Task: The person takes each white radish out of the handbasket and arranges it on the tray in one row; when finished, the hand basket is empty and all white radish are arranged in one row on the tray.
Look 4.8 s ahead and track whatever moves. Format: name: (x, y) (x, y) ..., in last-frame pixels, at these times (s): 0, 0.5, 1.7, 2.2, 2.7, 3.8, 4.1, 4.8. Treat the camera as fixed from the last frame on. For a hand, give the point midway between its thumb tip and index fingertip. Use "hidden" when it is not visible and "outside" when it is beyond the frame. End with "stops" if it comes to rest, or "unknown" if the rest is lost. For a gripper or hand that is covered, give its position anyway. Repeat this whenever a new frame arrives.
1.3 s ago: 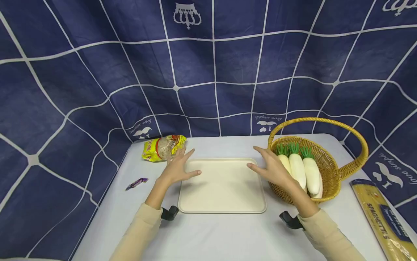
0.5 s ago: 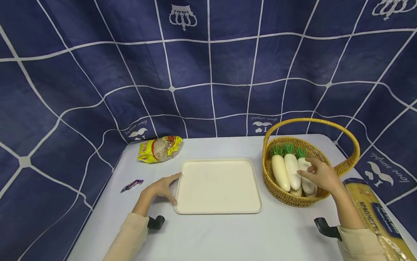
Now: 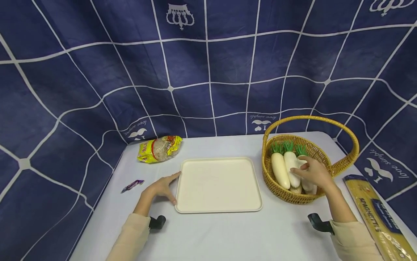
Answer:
white radish with green top: (307, 174) (306, 172) (299, 170) (289, 183) (272, 187) (223, 178) (213, 178) (197, 182)
right hand: (296, 166) (307, 167) (303, 166) (293, 178) (275, 180) (222, 174) (212, 174) (195, 179)

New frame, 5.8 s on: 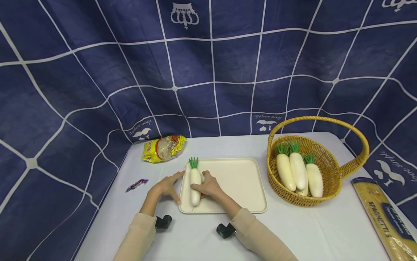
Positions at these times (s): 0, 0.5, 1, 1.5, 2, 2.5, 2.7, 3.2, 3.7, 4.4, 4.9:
right hand: (194, 182) (194, 182) (192, 181) (199, 176) (219, 174) (259, 164) (273, 160) (295, 160) (300, 167) (301, 168) (306, 168)

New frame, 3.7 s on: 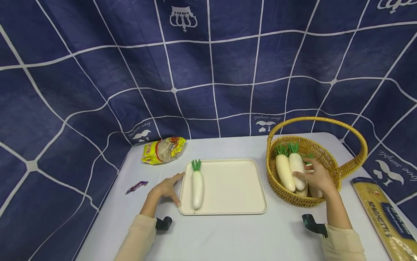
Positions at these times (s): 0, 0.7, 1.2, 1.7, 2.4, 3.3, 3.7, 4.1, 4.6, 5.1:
white radish with green top: (297, 170) (297, 171) (298, 171) (301, 167) (287, 175) (257, 179) (243, 179) (235, 179) (223, 181) (217, 183)
right hand: (300, 167) (300, 168) (305, 168) (307, 164) (292, 172) (259, 175) (245, 175) (236, 176) (224, 178) (216, 179)

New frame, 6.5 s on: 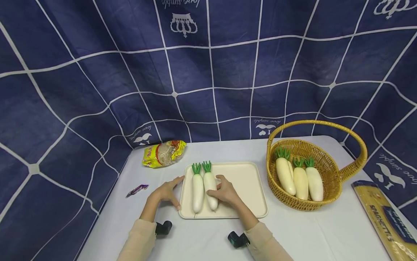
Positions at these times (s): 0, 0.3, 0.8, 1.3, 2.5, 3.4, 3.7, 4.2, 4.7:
right hand: (210, 186) (208, 187) (211, 187) (225, 188) (288, 176) (313, 174) (314, 175) (306, 170) (285, 169)

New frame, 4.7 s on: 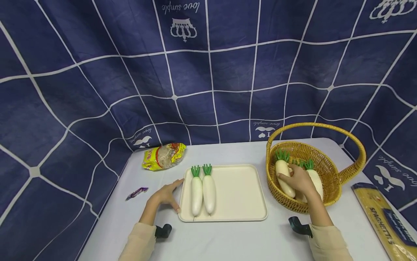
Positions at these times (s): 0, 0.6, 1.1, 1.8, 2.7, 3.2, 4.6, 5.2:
cream-white radish with green top: (284, 178) (285, 175) (289, 173) (283, 182) (265, 189) (253, 187) (229, 189) (225, 191)
right hand: (284, 172) (287, 168) (293, 165) (288, 173) (267, 179) (255, 178) (228, 182) (223, 184)

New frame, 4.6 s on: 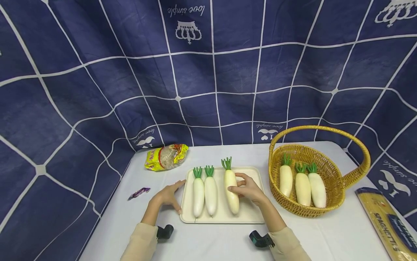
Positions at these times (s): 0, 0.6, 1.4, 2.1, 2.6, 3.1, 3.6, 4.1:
cream-white radish with green top: (231, 191) (227, 192) (225, 195) stops
right hand: (230, 184) (225, 186) (222, 188) (221, 190) (223, 190) (222, 192) (229, 190) (251, 181)

